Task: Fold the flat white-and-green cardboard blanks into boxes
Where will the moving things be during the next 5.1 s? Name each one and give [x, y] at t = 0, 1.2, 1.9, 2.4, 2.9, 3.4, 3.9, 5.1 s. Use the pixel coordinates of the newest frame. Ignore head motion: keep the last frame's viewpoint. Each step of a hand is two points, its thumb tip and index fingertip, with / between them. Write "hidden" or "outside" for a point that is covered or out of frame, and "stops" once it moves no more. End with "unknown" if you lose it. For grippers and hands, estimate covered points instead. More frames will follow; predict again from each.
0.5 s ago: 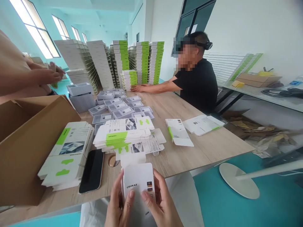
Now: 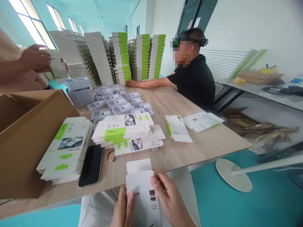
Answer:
white-and-green cardboard box blank: [143, 201] [146, 202] [147, 203] [152, 208] [149, 210] [152, 216] [151, 220] outside
left hand: [130, 188]/[135, 186] [136, 186]/[139, 183] [136, 181]/[136, 176] [142, 194]/[148, 186] [141, 207]/[134, 197] [138, 212]/[146, 203] [138, 216]/[145, 194] outside/[144, 209]
right hand: [150, 175]/[146, 180] [153, 170]/[151, 173] [152, 175]/[152, 173] [150, 176]/[145, 160] [155, 186]/[146, 179] [160, 186]/[142, 185] [169, 196]/[142, 189] [151, 207]/[172, 204]

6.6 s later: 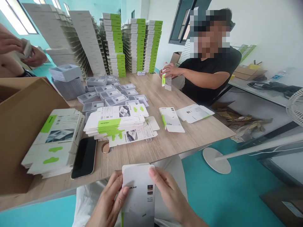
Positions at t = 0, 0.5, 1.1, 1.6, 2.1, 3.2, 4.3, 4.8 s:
white-and-green cardboard box blank: [138, 195] [132, 199] [130, 200] [131, 200] [131, 200] [129, 200] [132, 203] [131, 203]
left hand: [126, 187]/[134, 172] [120, 188]/[122, 169] [126, 187]/[126, 176] [127, 188]/[123, 169] [128, 191]/[123, 174] [124, 188]/[120, 168] [127, 195]/[128, 176] [132, 195]/[131, 182]
right hand: [150, 169]/[151, 187] [136, 165]/[131, 171] [134, 179]/[132, 179] [130, 186]/[135, 169] [129, 191]/[137, 171] [130, 184]/[131, 168] [137, 174]/[138, 186] [138, 180]/[134, 183]

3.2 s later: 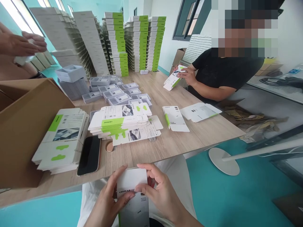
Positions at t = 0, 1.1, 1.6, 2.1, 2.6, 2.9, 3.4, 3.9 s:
white-and-green cardboard box blank: [133, 199] [136, 201] [135, 201] [135, 195] [127, 177] [128, 177] [131, 179] [134, 172]
left hand: [127, 186]/[124, 166] [131, 193]/[131, 175] [135, 194]/[135, 180] [128, 185]/[128, 183] [108, 161]/[107, 168] [112, 163]/[112, 162] [112, 166]/[118, 167] [120, 160]/[125, 161]
right hand: [134, 183]/[134, 167] [141, 173]/[142, 185] [141, 179]/[137, 182] [141, 175]/[144, 181] [142, 167]/[140, 162] [141, 160]/[140, 156] unknown

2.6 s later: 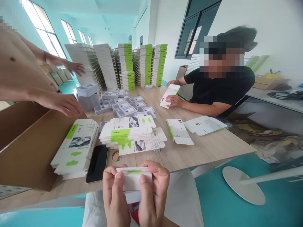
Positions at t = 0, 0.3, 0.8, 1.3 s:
white-and-green cardboard box blank: [133, 185] [134, 184] [137, 187] [139, 181]
left hand: [117, 168]/[115, 175] [120, 169]/[119, 169] [119, 173]/[124, 174] [126, 168]/[131, 170]
right hand: [147, 175]/[145, 171] [146, 168]/[145, 165] unknown

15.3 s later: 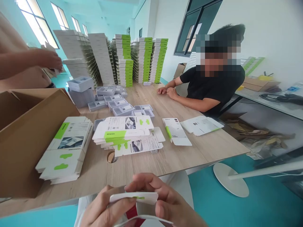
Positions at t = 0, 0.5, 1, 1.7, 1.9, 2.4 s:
white-and-green cardboard box blank: [137, 210] [140, 210] [135, 202] [136, 180] [135, 180] [131, 174]
right hand: [158, 205]/[135, 179] [139, 199]/[127, 188] [157, 175]/[138, 162] [146, 166]/[145, 163] [146, 163]/[141, 160] [154, 162]/[150, 161]

